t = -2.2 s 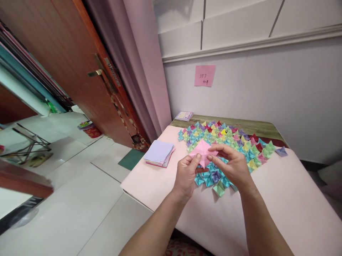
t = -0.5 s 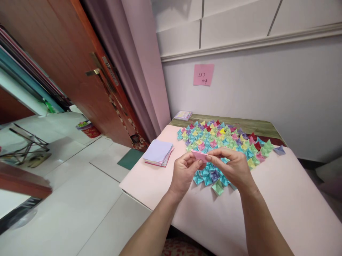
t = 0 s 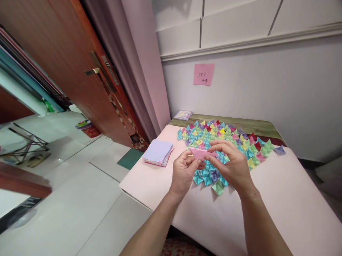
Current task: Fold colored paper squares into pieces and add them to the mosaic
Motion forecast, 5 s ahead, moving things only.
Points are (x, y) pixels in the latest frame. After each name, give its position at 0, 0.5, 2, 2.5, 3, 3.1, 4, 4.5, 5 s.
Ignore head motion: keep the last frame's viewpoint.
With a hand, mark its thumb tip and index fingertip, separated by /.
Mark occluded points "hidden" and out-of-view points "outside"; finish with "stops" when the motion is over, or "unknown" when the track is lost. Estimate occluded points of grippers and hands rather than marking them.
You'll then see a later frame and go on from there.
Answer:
pink origami piece: (201, 154) (202, 153) (207, 172) (205, 163) (198, 154) (198, 154) (202, 157) (200, 156) (200, 161)
left hand: (204, 159)/(200, 154) (201, 163)/(201, 151) (198, 166)/(206, 163) (205, 171)/(200, 170) (203, 161)/(202, 161) (202, 161)/(201, 162) (204, 160)/(204, 161) (200, 158)/(199, 159) (200, 156)/(200, 161)
right hand: (208, 155)/(209, 153) (207, 156)/(205, 155) (207, 177)/(206, 179) (208, 170)/(210, 172) (202, 159)/(202, 154) (203, 159)/(200, 155) (205, 160)/(203, 156) (203, 160)/(203, 156) (205, 158)/(206, 162)

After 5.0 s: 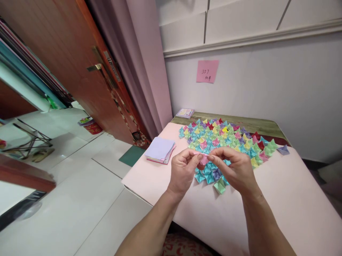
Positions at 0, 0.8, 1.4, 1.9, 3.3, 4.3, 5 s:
pink origami piece: (204, 159) (201, 155) (207, 164) (210, 164) (208, 157) (205, 154) (207, 155)
left hand: (204, 154)/(204, 159) (203, 160)/(199, 147) (215, 172)/(209, 163) (209, 162)/(206, 164) (210, 163)/(207, 153) (206, 159)/(204, 151) (207, 160)/(203, 155)
right hand: (210, 156)/(210, 160) (208, 156)/(205, 156) (209, 165)/(213, 166) (213, 163)/(216, 164) (210, 159)/(207, 151) (208, 158)/(207, 151) (209, 160)/(208, 152)

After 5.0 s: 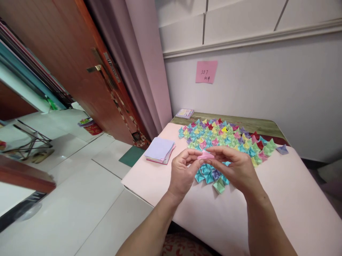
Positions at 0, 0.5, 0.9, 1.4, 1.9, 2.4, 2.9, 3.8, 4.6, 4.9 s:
pink origami piece: (206, 155) (203, 157) (202, 157) (200, 160) (198, 162) (199, 161) (199, 163) (194, 163) (193, 161) (191, 161)
left hand: (205, 159)/(202, 155) (203, 160)/(203, 157) (201, 158)/(202, 160) (206, 160)/(205, 152) (194, 152)/(201, 155) (195, 156)/(200, 153) (196, 156)/(201, 154) (193, 161)/(194, 158) (193, 156)/(191, 156) (189, 155)/(188, 155)
right hand: (207, 160)/(207, 152) (209, 157)/(205, 156) (205, 156)/(204, 157) (204, 159)/(204, 160) (209, 153)/(208, 154) (207, 156)/(206, 157) (207, 162)/(201, 159) (202, 163)/(200, 167) (199, 162)/(198, 164) (198, 165)/(196, 166)

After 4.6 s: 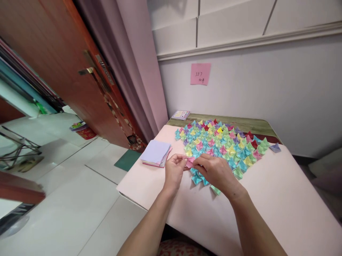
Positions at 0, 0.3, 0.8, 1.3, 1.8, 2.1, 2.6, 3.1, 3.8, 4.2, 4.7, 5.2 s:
pink origami piece: (190, 163) (188, 163) (188, 152) (178, 143) stops
lavender paper square: (156, 151) (156, 151) (156, 151) (156, 151) (156, 151) (156, 151) (156, 151) (156, 150) (155, 151) (154, 150) (154, 147) (148, 129)
left hand: (189, 159)/(187, 158) (186, 158)/(185, 158) (171, 167)/(174, 169) (170, 178)/(173, 179) (170, 177)/(173, 179) (169, 177)/(173, 178) (169, 165)/(169, 165) (164, 159)/(159, 152) (156, 154)/(158, 156) (151, 150)/(153, 153) (154, 150)/(153, 157) (144, 137)/(146, 135)
right hand: (195, 164)/(195, 167) (195, 167)/(193, 169) (193, 156)/(193, 157) (179, 146)/(179, 146) (176, 143)/(179, 145) (180, 143)/(184, 146) (214, 175)/(219, 181) (223, 181)/(227, 185) (217, 185)/(220, 188) (212, 186)/(214, 190) (211, 193)/(213, 198) (207, 190)/(202, 197)

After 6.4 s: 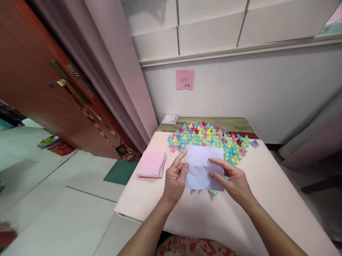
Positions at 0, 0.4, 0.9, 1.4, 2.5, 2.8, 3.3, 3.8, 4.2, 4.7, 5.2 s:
lavender paper square: (204, 168) (205, 169) (208, 189) (206, 181) (212, 194) (206, 178) (201, 168) (204, 171) (199, 167) (202, 171) (198, 171)
left hand: (190, 166)/(187, 153) (194, 171)/(192, 163) (207, 183)/(204, 180) (206, 175)/(203, 176) (211, 184)/(204, 188) (201, 172)/(198, 175) (200, 167)/(198, 165) (200, 170)/(203, 170) (201, 171)/(200, 170) (205, 175)/(205, 175) (201, 175)/(202, 178)
right hand: (211, 173)/(211, 159) (213, 173)/(213, 162) (211, 175)/(211, 177) (211, 170)/(208, 166) (207, 173)/(210, 176) (216, 158)/(210, 162) (210, 173)/(206, 173) (212, 176)/(210, 176) (218, 163)/(210, 159) (210, 176)/(212, 180) (210, 181)/(211, 175)

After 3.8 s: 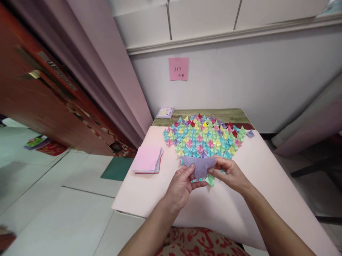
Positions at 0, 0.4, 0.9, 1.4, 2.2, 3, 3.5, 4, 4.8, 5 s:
lavender paper square: (200, 166) (195, 163) (198, 166) (193, 166) (196, 167) (195, 169) (190, 163) (188, 167) (191, 166) (191, 164)
left hand: (196, 165)/(199, 165) (196, 166)/(196, 165) (201, 170)/(201, 170) (196, 170)/(198, 173) (196, 170)/(198, 172) (192, 172)/(193, 171) (187, 170)/(186, 162) (191, 180)/(192, 170) (194, 169)/(196, 168) (195, 167)/(195, 164)
right hand: (208, 170)/(206, 170) (213, 157)/(206, 153) (205, 171)/(208, 174) (206, 176)/(207, 169) (202, 174)/(201, 170) (195, 177)/(195, 176) (194, 173)/(194, 172) (193, 175)/(190, 175) (195, 168)/(196, 167) (198, 166)/(197, 155)

